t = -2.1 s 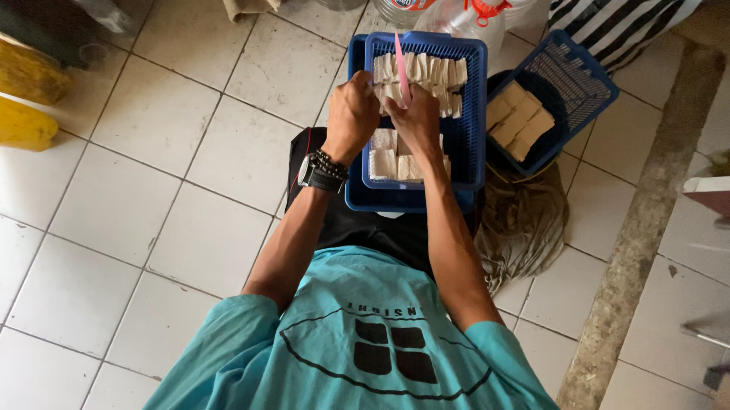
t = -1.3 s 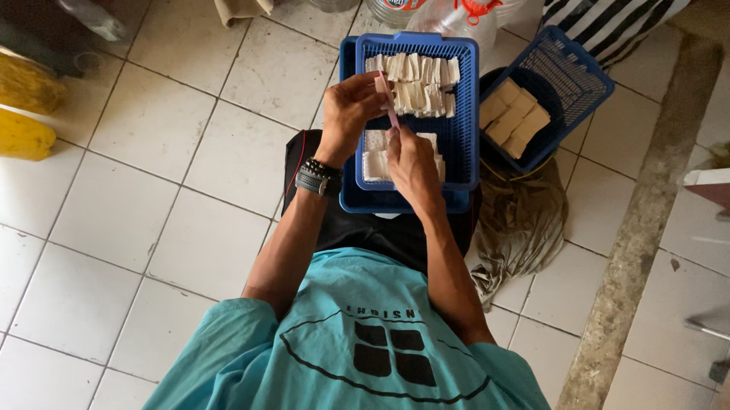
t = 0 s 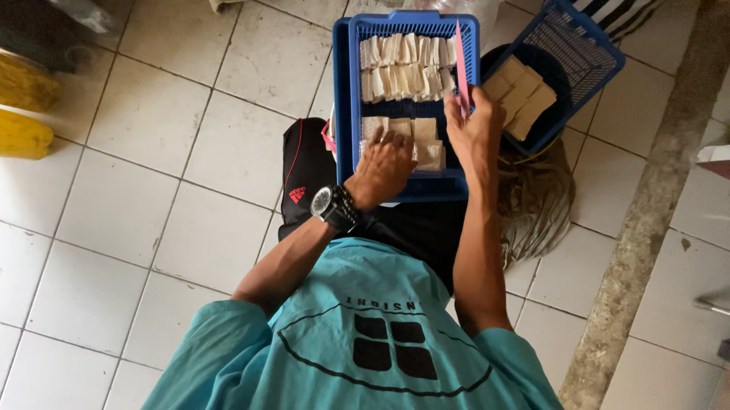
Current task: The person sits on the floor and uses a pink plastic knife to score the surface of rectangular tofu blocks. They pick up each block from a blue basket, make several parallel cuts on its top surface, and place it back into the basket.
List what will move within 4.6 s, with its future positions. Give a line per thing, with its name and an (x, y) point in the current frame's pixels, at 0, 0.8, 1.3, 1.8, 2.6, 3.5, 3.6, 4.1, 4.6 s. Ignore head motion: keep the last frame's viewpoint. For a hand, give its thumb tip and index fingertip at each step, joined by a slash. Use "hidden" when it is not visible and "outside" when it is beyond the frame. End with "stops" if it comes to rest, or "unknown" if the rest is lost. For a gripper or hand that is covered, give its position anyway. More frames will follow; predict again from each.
pink plastic knife: (462, 75) (481, 103) (391, 113) (391, 115) (388, 111) (450, 60) (453, 65) (403, 108) (397, 108)
white tofu block: (374, 153) (388, 106) (365, 89) (370, 93) (362, 98) (393, 92) (384, 94) (380, 82) (379, 87)
left hand: (416, 163)/(408, 146) (387, 97)/(386, 94) (373, 90)/(381, 65) (377, 92)/(390, 71) (376, 90)/(381, 79) (405, 81)/(404, 77) (392, 82)/(395, 81) (384, 85)/(393, 64) (388, 86)/(398, 70)
right hand: (452, 95)/(459, 98) (459, 117)/(463, 108) (393, 137)/(391, 140) (391, 133)/(392, 138) (388, 138)/(379, 138) (440, 86)/(452, 79) (446, 91)/(459, 84) (406, 130)/(404, 137) (394, 131)/(393, 126)

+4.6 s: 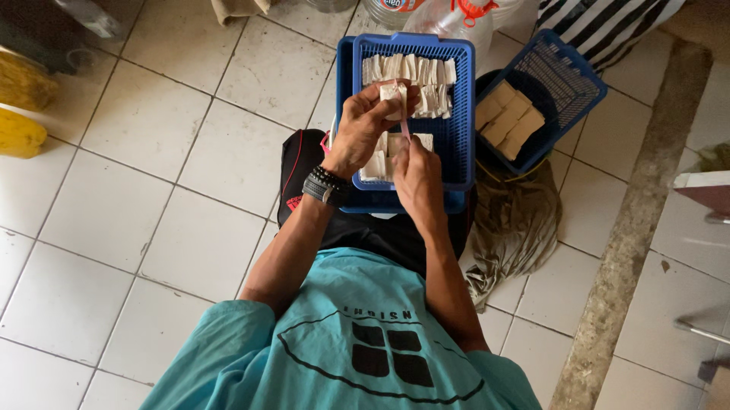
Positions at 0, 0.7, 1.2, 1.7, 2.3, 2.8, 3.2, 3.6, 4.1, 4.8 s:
pink plastic knife: (404, 121) (396, 121) (404, 85) (395, 90) (376, 114) (386, 109) (375, 115) (396, 74) (413, 79) (384, 103)
white tofu block: (392, 99) (376, 104) (373, 102) (351, 94) (364, 89) (356, 93) (354, 94) (365, 89) (365, 85) (373, 79)
left hand: (397, 100)/(407, 85) (385, 98)/(391, 88) (381, 98)/(381, 81) (352, 85)/(353, 77) (364, 93)/(372, 75) (364, 90)/(369, 75) (363, 91)/(368, 78) (371, 84)/(378, 77) (371, 80)/(372, 74) (375, 86)/(371, 66)
right hand: (400, 142)/(399, 137) (397, 145)/(393, 144) (385, 106)/(388, 109) (380, 103)/(387, 108) (378, 137)/(382, 147) (386, 134)/(375, 142) (373, 134)/(364, 143) (380, 96)/(382, 97) (399, 91)/(397, 100) (389, 123)/(388, 133)

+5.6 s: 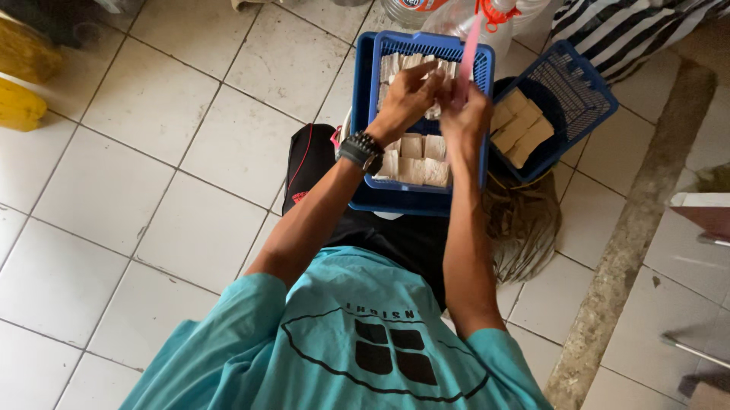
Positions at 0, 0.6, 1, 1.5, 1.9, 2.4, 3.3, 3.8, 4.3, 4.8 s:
pink plastic knife: (467, 66) (476, 89) (471, 111) (475, 123) (472, 129) (471, 129) (479, 131) (483, 131) (482, 131) (475, 132)
left hand: (442, 73)/(440, 67) (386, 108)/(386, 114) (379, 115)/(378, 115) (375, 108)/(377, 104) (381, 76)/(386, 78) (379, 67)/(383, 68) (391, 80)/(381, 77) (391, 171)/(391, 158) (388, 168)/(400, 142) (390, 166)/(392, 150)
right hand: (442, 86)/(447, 95) (464, 107)/(471, 105) (459, 129)/(464, 128) (461, 137)/(468, 132) (459, 142)/(467, 137) (458, 144)/(465, 140) (462, 145)/(465, 141) (463, 149)/(466, 142) (464, 147)/(471, 143) (456, 147)/(460, 141)

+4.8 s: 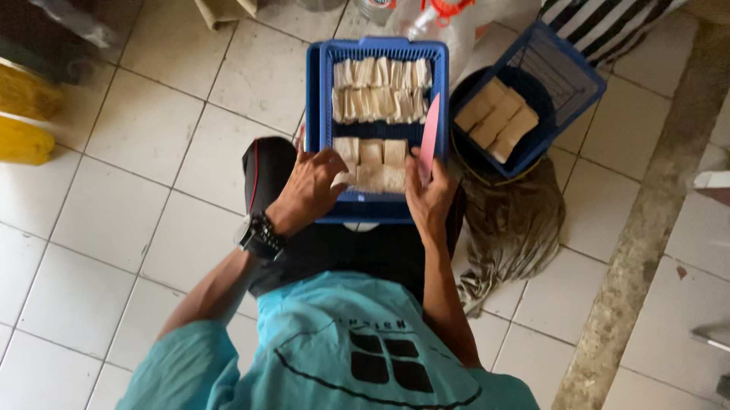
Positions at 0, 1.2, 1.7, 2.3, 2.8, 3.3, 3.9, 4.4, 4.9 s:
pink plastic knife: (429, 141) (454, 160) (369, 159) (377, 158) (367, 160) (381, 107) (386, 88) (352, 131) (355, 131)
blue plastic basket of tofu: (382, 120) (383, 148) stops
white tofu block: (343, 178) (335, 131) (345, 134) (340, 137) (336, 138) (345, 131) (310, 109) (326, 111) (323, 118)
left hand: (348, 184)/(347, 168) (341, 124)/(355, 105) (351, 130)/(366, 111) (356, 135)/(361, 120) (353, 137)/(357, 122) (354, 133)/(358, 114) (314, 101)/(323, 91) (333, 107)/(344, 86) (338, 113)/(343, 96)
right hand: (411, 158)/(416, 151) (435, 186)/(430, 174) (371, 180)/(371, 167) (376, 180)/(364, 185) (364, 180)/(358, 178) (363, 129)/(366, 124) (371, 111)/(379, 112) (356, 155)/(357, 157) (355, 156)/(343, 160)

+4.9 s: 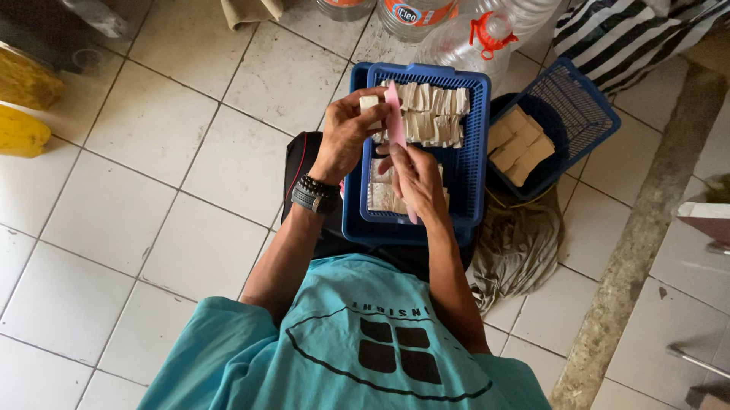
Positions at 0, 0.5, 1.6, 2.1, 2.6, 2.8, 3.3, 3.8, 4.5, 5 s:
pink plastic knife: (396, 125) (389, 124) (394, 101) (384, 107) (389, 109) (386, 113) (419, 81) (418, 72) (392, 108) (428, 96)
white tofu block: (372, 109) (364, 107) (370, 92) (378, 93) (365, 92) (365, 97) (384, 97) (375, 95) (386, 88) (411, 114)
left hand: (384, 107)/(388, 91) (377, 103)/(381, 91) (368, 91)/(374, 73) (375, 94)/(386, 77) (377, 97)/(375, 77) (377, 96)/(378, 81) (393, 95)/(398, 88) (385, 96)/(376, 84) (384, 93)/(387, 79) (401, 109)/(406, 101)
right hand: (394, 149)/(381, 153) (390, 150)/(380, 149) (398, 126)/(393, 132) (385, 133)/(381, 139) (390, 134)/(385, 137) (389, 141)/(385, 144) (406, 102)/(405, 104) (406, 93)/(414, 88) (390, 131)/(385, 132) (408, 114)/(413, 119)

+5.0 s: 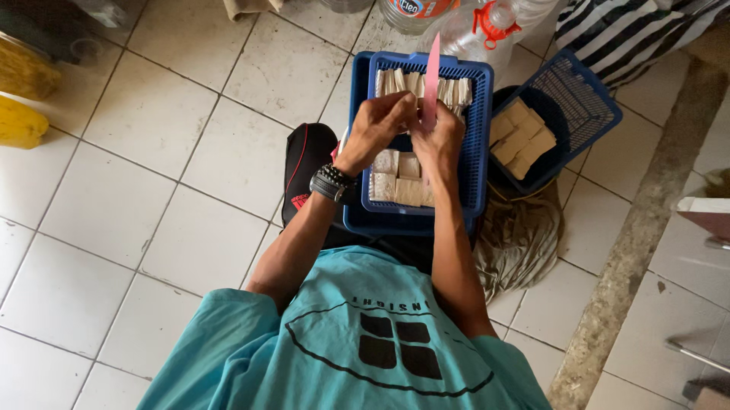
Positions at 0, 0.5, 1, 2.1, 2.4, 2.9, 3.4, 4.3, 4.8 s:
pink plastic knife: (431, 89) (444, 83) (508, 107) (507, 118) (474, 118) (421, 126) (402, 128) (414, 120) (398, 123)
white tofu block: (386, 162) (389, 161) (393, 160) (401, 154) (396, 113) (382, 99) (386, 103) (381, 109) (376, 109)
left hand: (403, 102)/(408, 94) (398, 147)/(399, 143) (389, 167)/(392, 157) (395, 159)/(398, 144) (378, 105)/(386, 96) (380, 89)/(385, 75) (386, 100)/(395, 76) (392, 107)/(392, 87) (385, 105)/(391, 91)
right hand: (410, 107)/(416, 112) (428, 106)/(433, 106) (480, 123)/(484, 114) (479, 132)/(483, 124) (448, 141)/(452, 128) (413, 149)/(413, 139) (402, 151)/(403, 153) (408, 144)/(400, 142) (396, 152)/(388, 152)

